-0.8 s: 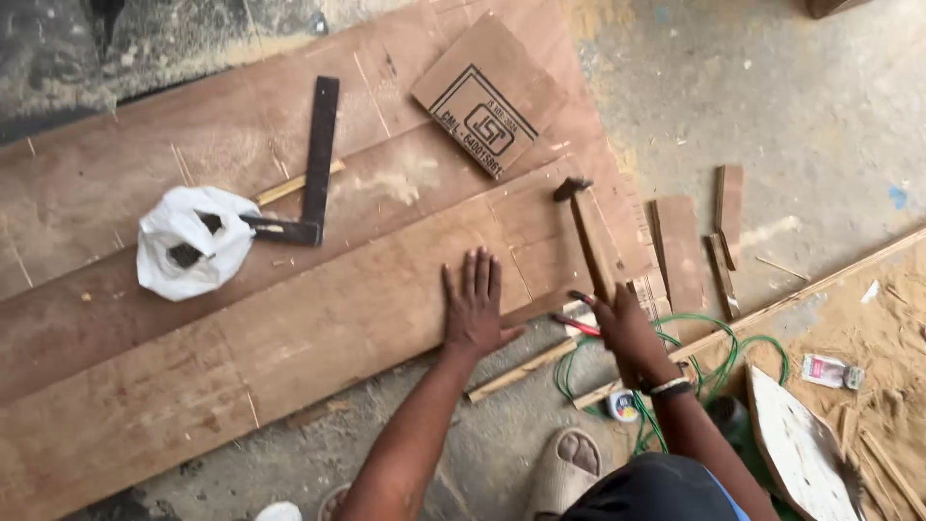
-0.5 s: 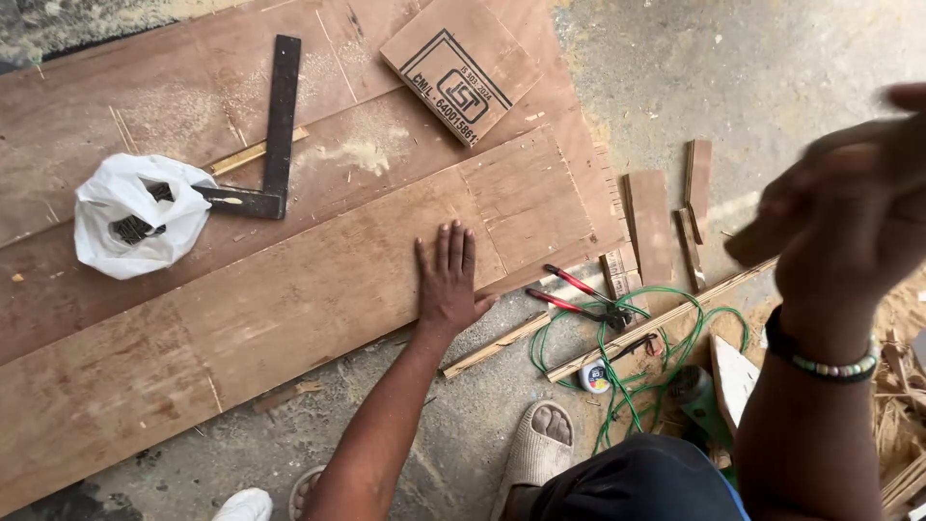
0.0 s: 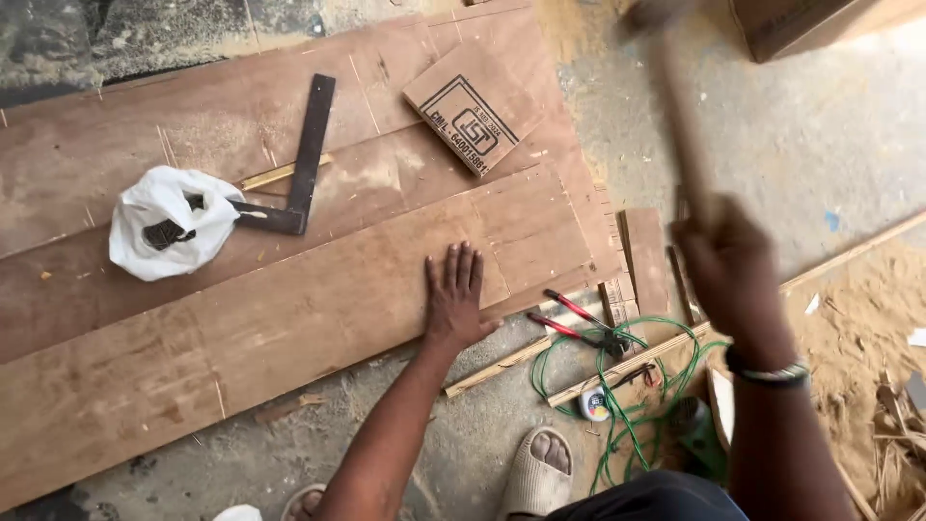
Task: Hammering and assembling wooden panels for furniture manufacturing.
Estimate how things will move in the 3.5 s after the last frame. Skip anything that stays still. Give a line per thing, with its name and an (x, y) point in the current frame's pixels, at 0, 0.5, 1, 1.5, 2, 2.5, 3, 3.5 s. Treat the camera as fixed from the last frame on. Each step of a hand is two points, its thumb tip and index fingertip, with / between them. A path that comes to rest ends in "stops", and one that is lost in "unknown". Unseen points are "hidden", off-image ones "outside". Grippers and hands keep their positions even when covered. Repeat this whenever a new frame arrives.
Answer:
wooden-handled hammer: (680, 123) (592, 209) (564, 258) (606, 270) (517, 268) (517, 274) (640, 359) (620, 393)
left hand: (503, 321)/(476, 248) (500, 321)/(476, 247) (495, 320)/(475, 245) (473, 288)/(447, 243) (359, 216)/(343, 217) (354, 203)/(338, 205) (378, 229)/(340, 216) (389, 303)/(327, 244)
right hand: (678, 226)/(687, 226) (603, 265)/(612, 265) (567, 276)/(579, 277) (600, 299)/(604, 305) (529, 299)/(537, 298) (547, 299)/(554, 298) (629, 399)/(641, 397) (464, 302)/(446, 234)

